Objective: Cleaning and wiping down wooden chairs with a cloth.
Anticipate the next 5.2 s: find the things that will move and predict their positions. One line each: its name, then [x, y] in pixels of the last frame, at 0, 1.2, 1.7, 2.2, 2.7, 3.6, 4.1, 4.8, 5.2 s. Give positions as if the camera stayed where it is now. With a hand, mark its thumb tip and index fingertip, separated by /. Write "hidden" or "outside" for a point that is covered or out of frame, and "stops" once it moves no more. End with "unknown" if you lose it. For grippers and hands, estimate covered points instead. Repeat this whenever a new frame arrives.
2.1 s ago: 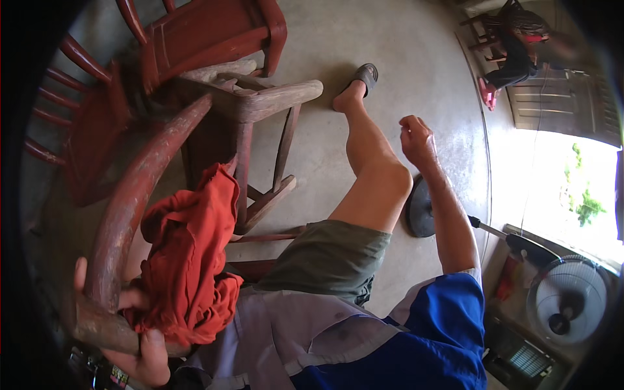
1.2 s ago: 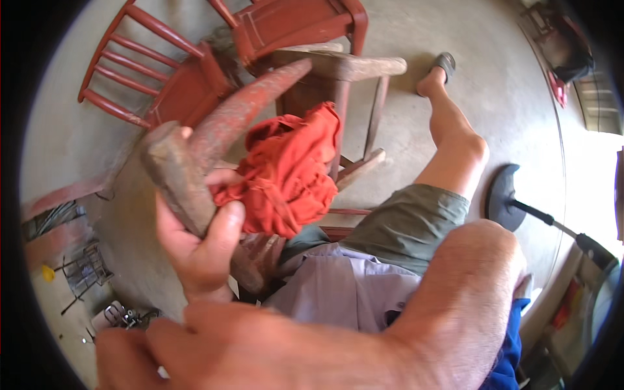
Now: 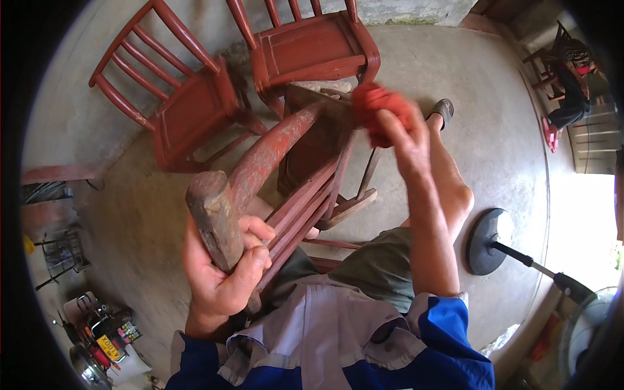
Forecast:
red cloth: [378, 112] [388, 130] [431, 137] [457, 140] [420, 123] [414, 113] [422, 147] [416, 150] [424, 160]
worn brown-red wooden chair: [297, 171] [346, 169] [377, 173] [396, 139] [380, 136] [370, 117] [379, 126] [377, 129] [384, 121]
left hand: [258, 248]/[221, 187] [289, 303]/[261, 238] [310, 264]/[303, 182] [288, 169]/[299, 100] [285, 170]/[294, 123] [292, 174]/[289, 135] [297, 178]/[295, 140] [293, 174]/[294, 141] [299, 105]/[295, 78]
right hand: [378, 117]/[382, 99] [390, 120]/[391, 109] [437, 126]/[446, 126] [466, 132]/[468, 132] [413, 139]/[425, 119] [411, 118]/[412, 108] [420, 142]/[424, 135] [419, 134]/[422, 134] [430, 136]/[436, 141]

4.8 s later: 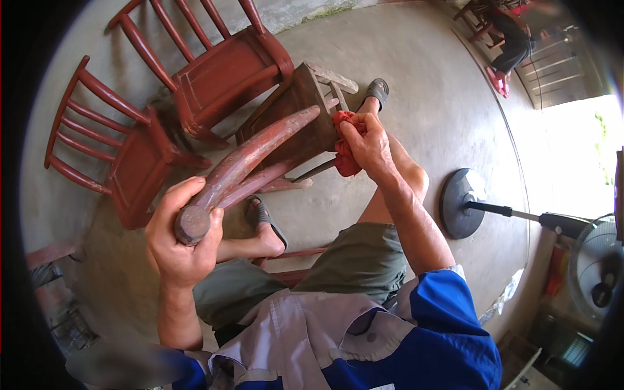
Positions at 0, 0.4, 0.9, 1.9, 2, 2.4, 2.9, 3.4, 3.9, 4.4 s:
red cloth: [347, 142] [365, 147] [341, 140] [334, 158] [339, 155] [321, 152] [319, 162] [329, 139] [306, 185] [330, 194]
worn brown-red wooden chair: [276, 144] [282, 134] [249, 141] [253, 157] [258, 159] [243, 164] [241, 161] [236, 161] [235, 163] [237, 167]
left hand: [211, 212]/[201, 184] [195, 150]/[185, 126] [152, 187]/[142, 170] [161, 200]/[149, 189] [171, 203]/[158, 191] [147, 211]/[140, 207] [145, 223]/[140, 216] [141, 220]/[137, 215] [140, 214]/[138, 212] [136, 222]/[133, 216]
right hand: [345, 126]/[350, 125] [364, 123]/[372, 126] [336, 112]/[341, 113] [328, 130]/[335, 128] [332, 126]/[339, 125] [317, 136]/[326, 133] [319, 144]/[329, 144] [332, 117]/[337, 109] [298, 175]/[297, 169] [329, 185]/[332, 180]

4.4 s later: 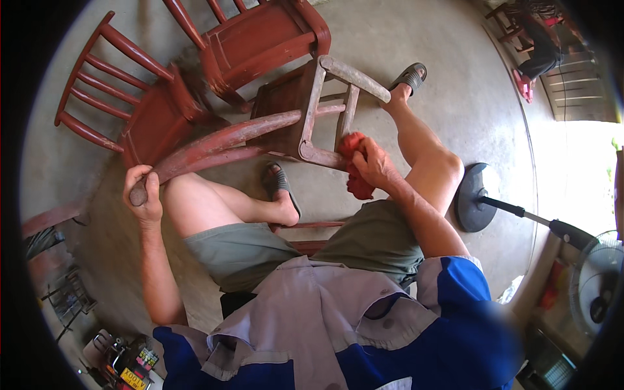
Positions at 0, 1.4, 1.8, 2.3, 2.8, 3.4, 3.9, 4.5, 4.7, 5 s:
red cloth: [356, 166] [384, 113] [379, 113] [368, 116] [361, 106] [385, 71] [359, 93] [364, 84] [358, 71] [370, 100]
worn brown-red wooden chair: [265, 127] [277, 121] [273, 123] [295, 111] [277, 119] stops
left hand: [151, 175]/[148, 168] [166, 181]/[157, 168] [169, 183]/[159, 171] [176, 160]/[169, 152] [170, 177]/[162, 170] [169, 181]/[161, 173] [167, 185]/[159, 175] [170, 184]/[162, 174] [170, 184]/[162, 175] [174, 181]/[164, 169]
right hand: [356, 156]/[359, 152] [398, 85]/[403, 89] [393, 105]/[390, 105] [369, 121]/[367, 114] [376, 98]/[370, 98] [422, 65]/[421, 55] [371, 74]/[372, 74] [361, 67]/[363, 65] [346, 64]/[354, 59] [394, 77]/[400, 79]

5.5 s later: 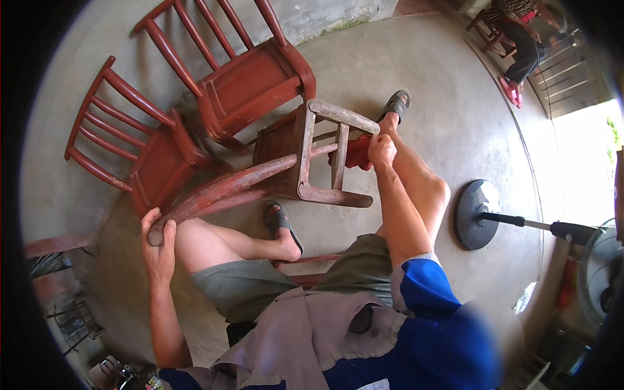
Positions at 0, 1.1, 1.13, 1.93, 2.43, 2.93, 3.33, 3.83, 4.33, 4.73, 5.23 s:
red cloth: [356, 153] [348, 176] [351, 178] [366, 171] [361, 205] [329, 206] [333, 190] [329, 137] [324, 224] [340, 154] [320, 228]
worn brown-red wooden chair: [266, 169] [252, 182] [256, 181] [280, 169] [274, 181] [262, 176] [258, 176] stops
left hand: [167, 223]/[159, 213] [205, 232]/[180, 212] [207, 235]/[181, 213] [222, 238]/[186, 205] [194, 198]/[177, 174] [178, 183]/[161, 166] [241, 200]/[230, 177] [310, 223]/[297, 202] [307, 220]/[297, 203] [312, 224]/[300, 202] [306, 220]/[298, 202]
right hand: [374, 134]/[378, 140] [327, 158]/[337, 159] [325, 162]/[336, 161] [352, 152]/[365, 149] [343, 182]/[364, 169] [316, 190]/[328, 171] [327, 168]/[331, 160] [325, 145]/[338, 139] [324, 222]/[329, 221] [340, 149]/[347, 146] [318, 225]/[322, 219]

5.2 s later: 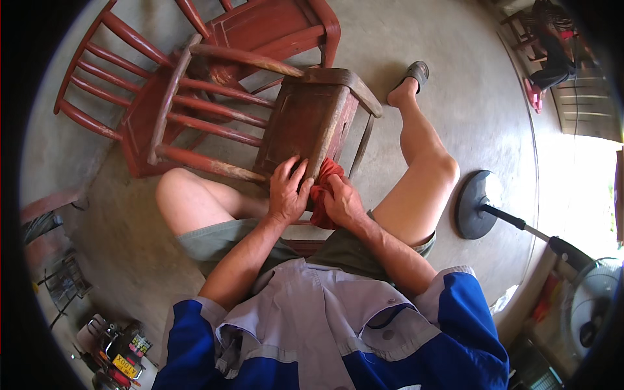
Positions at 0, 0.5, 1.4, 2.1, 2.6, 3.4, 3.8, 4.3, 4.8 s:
red cloth: [326, 192] [352, 103] [364, 105] [355, 94] [368, 117] [342, 179] [378, 136] [367, 124] [369, 136]
left hand: [312, 182]/[305, 161] [314, 182]/[310, 162] [317, 197]/[307, 164] [311, 197]/[302, 165] [312, 199]/[303, 167] [315, 194]/[305, 163] [319, 193]/[309, 162] unknown
right hand: [324, 189]/[329, 183] [350, 102]/[360, 95] [371, 86]/[380, 92] [358, 79]/[362, 81] [383, 100]/[385, 107] [344, 156]/[358, 170] [388, 117]/[396, 133] [358, 126]/[381, 120] [357, 130]/[372, 138]

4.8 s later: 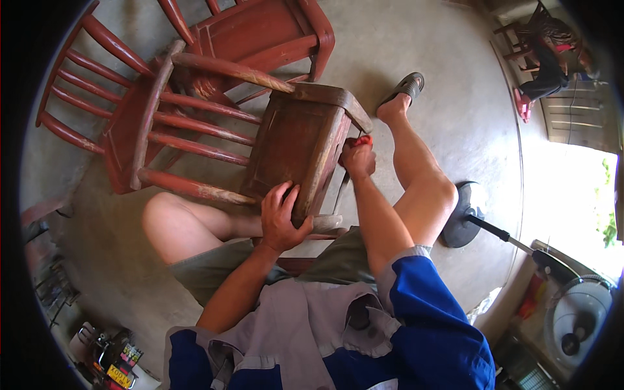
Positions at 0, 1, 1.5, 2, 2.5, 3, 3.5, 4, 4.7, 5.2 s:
red cloth: [357, 149] [361, 164] [328, 214] [335, 216] [322, 216] [308, 209] [351, 127] [321, 218] [321, 195] [346, 150]
worn brown-red wooden chair: [249, 139] [252, 145] [246, 151] [247, 148] [244, 152] [251, 147] [255, 143] [254, 146] [249, 137] [248, 144]
left hand: [307, 217]/[296, 186] [309, 215]/[299, 185] [309, 209]/[297, 180] [305, 207]/[294, 181] [306, 208]/[295, 183] [297, 205]/[294, 184] [305, 211]/[300, 185] [303, 204]/[296, 181] [155, 149]/[132, 140] [149, 147]/[134, 139]
right hand: [345, 144]/[361, 151] [371, 149]/[374, 157] [330, 204]/[327, 213] [337, 203]/[347, 199] [324, 203]/[328, 202] [310, 203]/[319, 190] [351, 121]/[363, 117] [318, 213]/[325, 206] [319, 176]/[327, 179] [364, 128]/[346, 131]

